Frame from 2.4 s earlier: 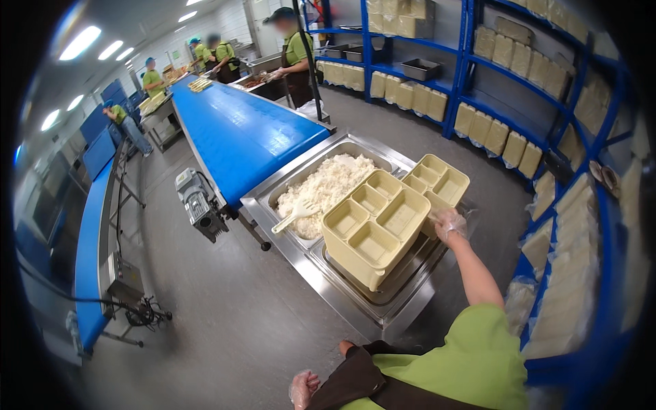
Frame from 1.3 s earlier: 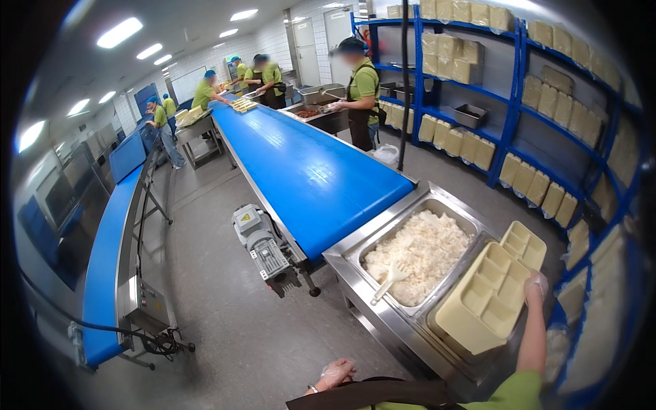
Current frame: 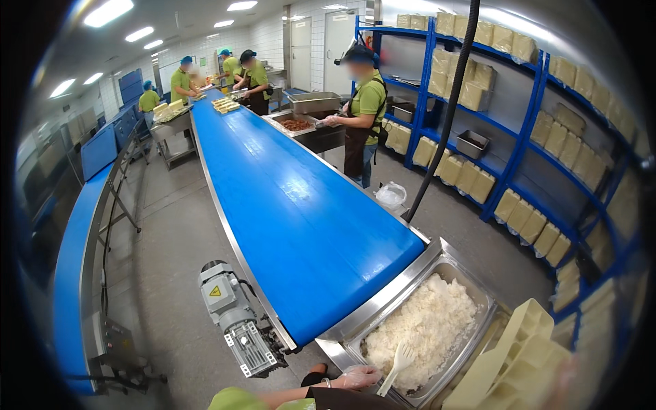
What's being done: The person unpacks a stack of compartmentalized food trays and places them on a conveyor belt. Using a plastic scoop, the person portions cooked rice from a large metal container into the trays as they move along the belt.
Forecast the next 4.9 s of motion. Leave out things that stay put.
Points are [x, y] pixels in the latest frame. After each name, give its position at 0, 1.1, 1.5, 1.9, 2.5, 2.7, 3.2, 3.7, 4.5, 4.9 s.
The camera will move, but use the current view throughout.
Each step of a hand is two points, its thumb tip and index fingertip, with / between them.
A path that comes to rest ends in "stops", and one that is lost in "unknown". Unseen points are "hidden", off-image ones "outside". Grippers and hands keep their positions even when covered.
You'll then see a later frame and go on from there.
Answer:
white slotted plastic rice scoop: [398, 366] [403, 358] [420, 368] [402, 354] [424, 348] [428, 350] [429, 329] [418, 332] [433, 335] [416, 327]
beige compartment food tray: [521, 364] [336, 289] [352, 291] [352, 294] [374, 306] [388, 313] [411, 319] [401, 310] [397, 310] [400, 305]
left hand: [380, 377]/[378, 379] [306, 287]/[319, 285] [322, 284]/[335, 285] [322, 282]/[331, 284] [345, 304]/[354, 303] [365, 315]/[373, 315] [394, 329]/[399, 312] [369, 320]/[383, 312] [361, 319]/[375, 316] [366, 319]/[379, 311]
right hand: [561, 366]/[566, 364] [388, 385]/[400, 371] [414, 382]/[415, 378] [397, 354]/[394, 357] [420, 352]/[416, 355] [424, 354]/[420, 357] [421, 349]/[432, 339] [421, 346]/[417, 342] [429, 356]/[434, 341] [414, 355]/[424, 334]

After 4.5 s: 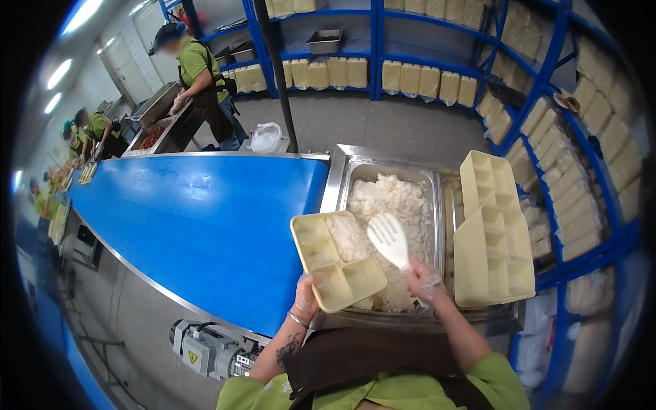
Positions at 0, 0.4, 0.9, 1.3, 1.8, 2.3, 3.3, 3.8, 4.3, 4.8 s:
white slotted plastic rice scoop: [395, 251] [372, 253] [378, 254] [402, 258] [379, 281] [397, 293] [412, 286] [395, 256] [404, 251] [400, 232]
beige compartment food tray: [337, 259] [336, 255] [336, 257] [269, 247] [225, 218] [206, 186] [188, 186] stops
beige compartment food tray: hidden hidden hidden hidden hidden [505, 257] [523, 258] [345, 164] [328, 249] [366, 251]
left hand: [318, 280]/[328, 266] [322, 276]/[328, 259] [309, 280]/[323, 266] [246, 265]/[252, 255] [254, 252]/[248, 254] [234, 215]/[232, 197] [518, 287]/[514, 273] [307, 224]/[307, 193] [306, 275]/[311, 254] [350, 266]/[347, 243]
right hand: [406, 270]/[401, 252] [392, 276]/[386, 252] [391, 264]/[384, 267] [411, 271]/[405, 275] [389, 291]/[386, 298] [398, 308]/[396, 311] [415, 309]/[411, 311] [398, 267]/[395, 268] [406, 263]/[404, 250] [404, 260]/[407, 241]

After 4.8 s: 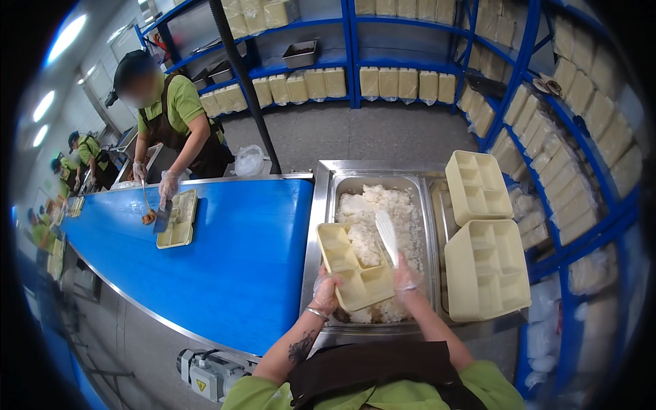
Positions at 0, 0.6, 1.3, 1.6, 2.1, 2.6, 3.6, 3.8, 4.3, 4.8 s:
white slotted plastic rice scoop: [388, 242] [385, 250] [393, 276] [387, 286] [398, 306] [375, 296] [389, 274] [401, 295] [397, 277] [392, 257]
beige compartment food tray: [355, 265] [345, 268] [251, 251] [236, 249] [225, 214] [226, 208] stops
beige compartment food tray: [498, 266] [498, 266] [498, 266] [498, 266] [498, 266] [498, 266] [496, 267] [496, 266] [444, 214] [310, 266]
left hand: [342, 282]/[337, 259] [321, 291]/[326, 268] [235, 263]/[226, 251] [272, 283]/[265, 278] [245, 249]/[234, 235] [293, 262]/[288, 240] [469, 317]/[471, 310] [476, 320]/[476, 315] [385, 244]/[385, 216] [290, 290]/[289, 268]
right hand: [395, 270]/[397, 251] [398, 270]/[392, 265] [405, 291]/[399, 289] [399, 299]/[394, 295] [412, 320]/[404, 316] [376, 307]/[373, 310] [395, 294]/[403, 287] [401, 308]/[402, 296] [377, 273]/[373, 279] [395, 266]/[389, 260]

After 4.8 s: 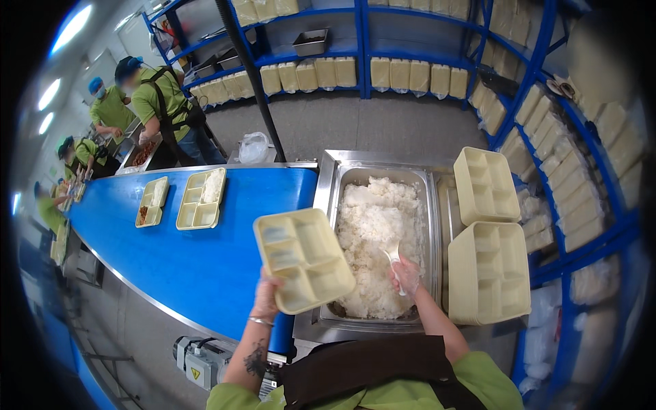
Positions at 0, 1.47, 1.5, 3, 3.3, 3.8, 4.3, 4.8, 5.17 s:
white slotted plastic rice scoop: [392, 254] [389, 251] [389, 251] [379, 257] [388, 239] [400, 275] [376, 259] [397, 254] [398, 239]
beige compartment food tray: [303, 259] [316, 266] [308, 264] [217, 195] stops
beige compartment food tray: [500, 270] [500, 270] [500, 270] [497, 271] [496, 272] [510, 255] [270, 212] [351, 260] [367, 255]
left hand: [282, 283]/[282, 260] [293, 288]/[303, 271] [286, 286]/[296, 272] [471, 313]/[478, 301] [470, 328]/[467, 323] [481, 259]/[484, 252] [255, 259]/[260, 238] [337, 277]/[333, 251] [354, 274]/[352, 248]
right hand: [393, 264]/[388, 257] [400, 272]/[392, 274] [403, 273]/[396, 275] [389, 265]/[393, 284] [391, 256]/[395, 272] [404, 290]/[401, 288] [378, 270]/[376, 273] [399, 267]/[401, 255] [403, 267]/[406, 252]

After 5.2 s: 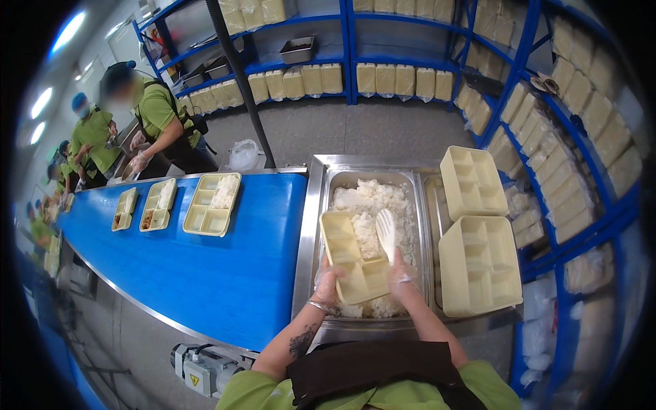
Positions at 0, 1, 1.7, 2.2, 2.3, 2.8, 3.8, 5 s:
white slotted plastic rice scoop: [387, 239] [381, 252] [361, 264] [410, 305] [404, 291] [393, 246] [398, 276] [387, 262]
beige compartment food tray: [357, 255] [324, 267] [313, 264] [260, 248] [257, 246] [255, 211] [230, 198] [230, 198]
left hand: [344, 274]/[341, 249] [298, 290]/[309, 275] [287, 288]/[299, 272] [238, 262]/[230, 250] [254, 280]/[248, 267] [264, 254]/[259, 246] [326, 294]/[330, 282] [483, 294]/[484, 286]
right hand: [393, 266]/[396, 251] [396, 273]/[387, 268] [379, 282]/[376, 266] [413, 316]/[410, 312] [405, 302]/[404, 299] [389, 254]/[390, 264] [401, 293]/[396, 289] [387, 273]/[382, 266]

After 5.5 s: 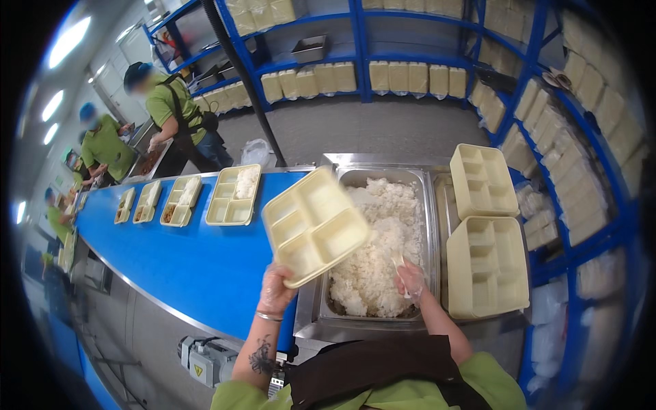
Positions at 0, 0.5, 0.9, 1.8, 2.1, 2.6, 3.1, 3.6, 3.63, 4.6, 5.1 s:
white slotted plastic rice scoop: [398, 261] [383, 229] [381, 254] [423, 304] [408, 290] [408, 253] [389, 260] [395, 244] [396, 237] [379, 260] [390, 255]
beige compartment food tray: [315, 225] [358, 249] [348, 255] [264, 272] [264, 265] [280, 204] [265, 200] stops
left hand: [295, 274]/[301, 246] [349, 272]/[339, 245] [328, 279]/[327, 251] [244, 302]/[236, 292] [278, 316]/[270, 307] [282, 245]/[277, 238] [290, 270]/[285, 254] [301, 284]/[299, 270] [303, 283]/[302, 269] [462, 317]/[464, 313] [484, 288]/[487, 273]
right hand: [399, 267]/[394, 259] [396, 255]/[398, 240] [393, 273]/[388, 265] [427, 312]/[421, 309] [409, 297]/[409, 297] [404, 262]/[403, 264] [389, 268]/[397, 278] [399, 262]/[401, 251] [402, 254]/[403, 242] [379, 266]/[377, 267] [393, 262]/[390, 265]

